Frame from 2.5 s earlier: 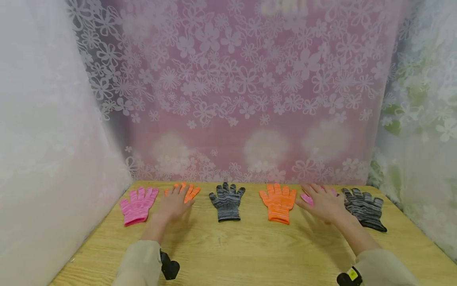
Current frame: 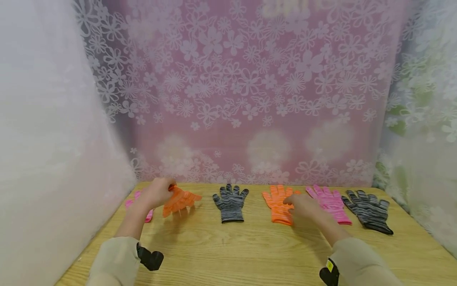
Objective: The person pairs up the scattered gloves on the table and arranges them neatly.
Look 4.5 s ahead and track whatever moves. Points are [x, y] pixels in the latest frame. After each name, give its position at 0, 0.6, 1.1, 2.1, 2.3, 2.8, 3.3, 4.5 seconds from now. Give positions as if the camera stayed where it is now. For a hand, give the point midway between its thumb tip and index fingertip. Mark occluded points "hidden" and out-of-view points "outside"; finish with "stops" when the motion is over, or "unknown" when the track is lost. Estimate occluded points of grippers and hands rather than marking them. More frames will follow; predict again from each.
orange knit glove: [179, 199] [178, 199] [176, 200] [179, 198] [182, 201] [190, 222] [194, 228] [190, 236]
orange knit glove: [280, 205] [279, 204] [280, 211] [294, 195] [293, 192] [287, 199] [282, 204] [268, 202]
left hand: [180, 191] [180, 190] [179, 188] [182, 190] [186, 193] [188, 217] [195, 243] [186, 240]
right hand: [290, 208] [284, 217] [290, 222] [302, 186] [301, 183] [294, 190] [290, 197] [274, 196]

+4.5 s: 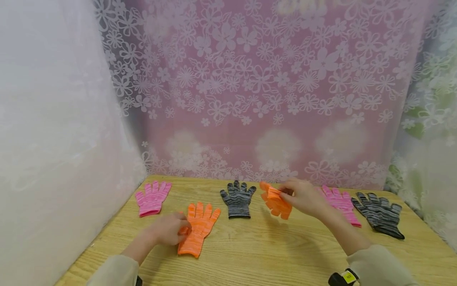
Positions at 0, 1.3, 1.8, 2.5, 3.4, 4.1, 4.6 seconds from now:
orange knit glove: [276, 200] [211, 194] [189, 220] [193, 223] stops
left hand: [194, 233] [188, 236] [186, 236] [184, 234] [187, 218] stops
right hand: [283, 195] [219, 195] [198, 217] [192, 235] [195, 246] stops

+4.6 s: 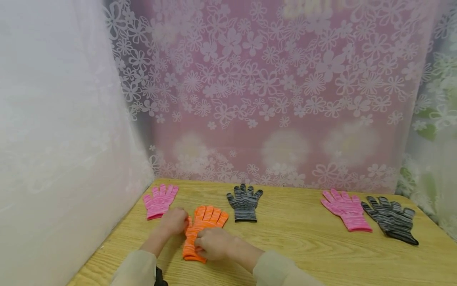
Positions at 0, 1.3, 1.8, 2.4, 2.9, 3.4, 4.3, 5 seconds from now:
left hand: [192, 222] [195, 232] [195, 232] [207, 246] [208, 250] [208, 250] [208, 250] [207, 233]
right hand: [202, 251] [205, 251] [206, 257] [224, 221] [227, 218] [228, 215] [223, 222] [222, 230]

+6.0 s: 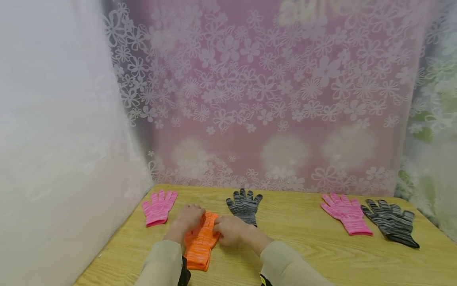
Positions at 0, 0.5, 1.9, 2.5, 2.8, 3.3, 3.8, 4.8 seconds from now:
left hand: [206, 219] [200, 215] [203, 231] [203, 232] [201, 234] [202, 228] [211, 217] [205, 219]
right hand: [223, 236] [222, 237] [222, 240] [215, 245] [213, 248] stops

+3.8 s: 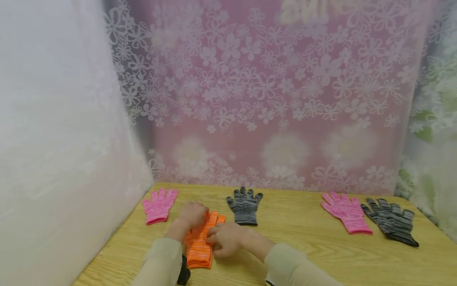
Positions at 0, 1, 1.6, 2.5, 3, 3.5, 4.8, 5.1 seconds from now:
left hand: [211, 215] [205, 217] [208, 215] [210, 222] [208, 225] [209, 225] [210, 255] [214, 258]
right hand: [214, 247] [215, 247] [217, 243] [219, 245] [219, 245] [219, 243] [220, 222] [220, 221]

